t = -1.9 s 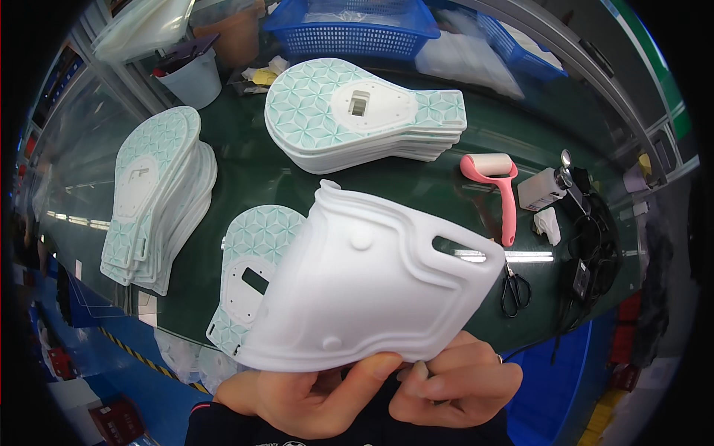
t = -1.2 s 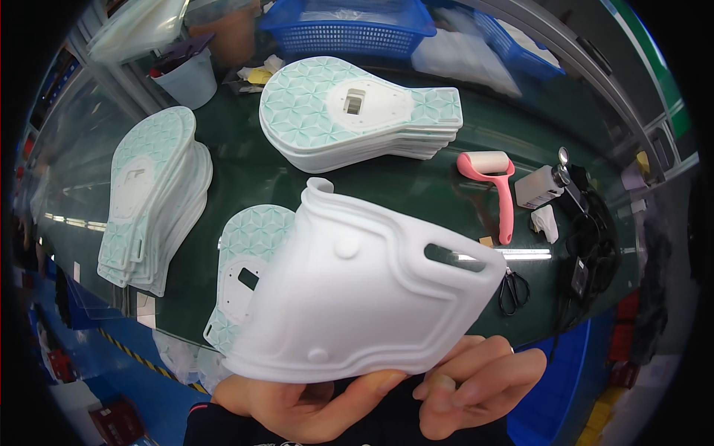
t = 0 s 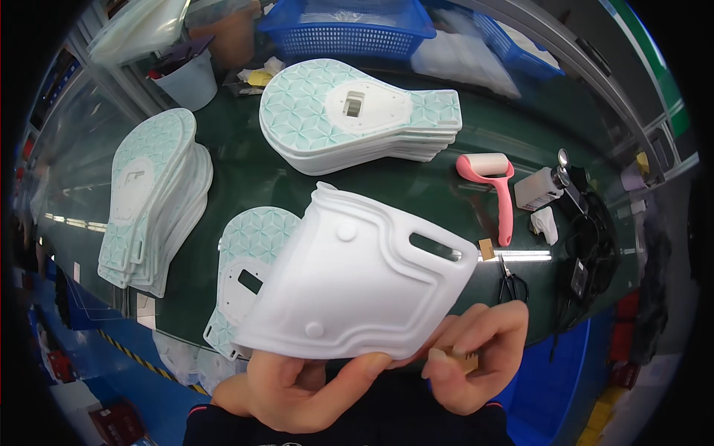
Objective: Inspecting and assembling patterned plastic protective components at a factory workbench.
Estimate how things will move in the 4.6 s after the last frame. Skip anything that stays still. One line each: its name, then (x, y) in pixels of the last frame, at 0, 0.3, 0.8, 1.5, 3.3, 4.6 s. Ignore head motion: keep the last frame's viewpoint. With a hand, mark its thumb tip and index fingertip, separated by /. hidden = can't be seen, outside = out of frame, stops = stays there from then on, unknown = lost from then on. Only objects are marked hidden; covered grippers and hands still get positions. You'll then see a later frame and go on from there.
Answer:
white curved plastic protective pad: (350, 279) (348, 286) (347, 285) (354, 295) (356, 295) (354, 286)
small tan scraper piece: (463, 361) (492, 350) (474, 358) (442, 392) (442, 385) (451, 379)
left hand: (385, 393)/(354, 274) (365, 378)/(291, 274) (369, 368)/(319, 275) (375, 365)/(342, 280) (375, 367)/(368, 297) (382, 374)/(370, 302)
right hand: (431, 369)/(465, 338) (476, 352)/(496, 328) (468, 368)/(460, 332) (409, 387)/(462, 365) (397, 370)/(441, 360) (403, 371)/(447, 355)

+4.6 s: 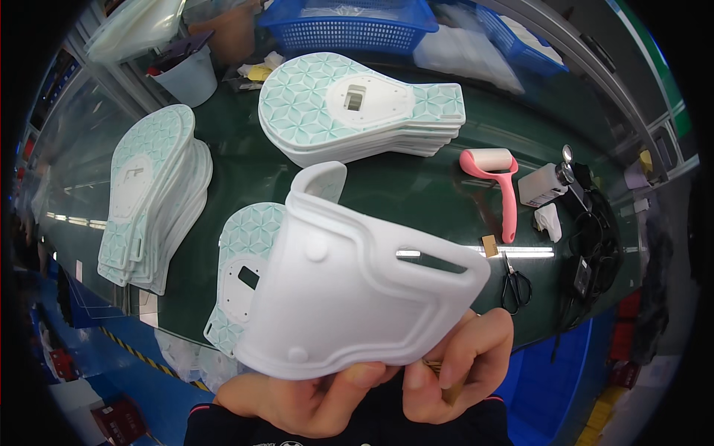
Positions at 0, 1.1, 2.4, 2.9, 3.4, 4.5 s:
white curved plastic protective pad: (348, 285) (341, 275) (339, 289) (359, 307) (351, 309) (357, 297)
small tan scraper piece: (447, 381) (450, 378) (442, 387) (449, 397) (451, 385) (466, 389)
left hand: (377, 376)/(365, 301) (360, 368)/(362, 298) (371, 336)/(355, 273) (379, 359)/(366, 289) (378, 367)/(372, 300) (356, 384)/(351, 305)
right hand: (399, 372)/(444, 357) (397, 376)/(442, 355) (393, 382)/(443, 373) (410, 397)/(472, 373) (396, 375)/(465, 354) (423, 385)/(472, 356)

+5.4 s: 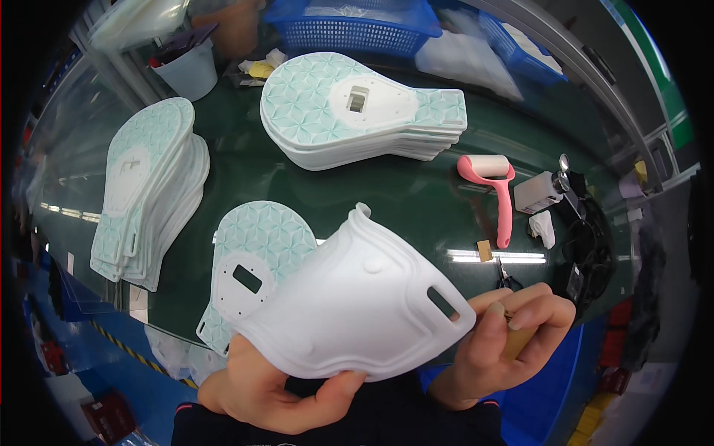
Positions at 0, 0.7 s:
white curved plastic protective pad: (351, 303) (367, 296)
left hand: (341, 390)/(355, 318) (345, 374)/(334, 278)
right hand: (472, 330)/(515, 324) (426, 394)/(468, 381)

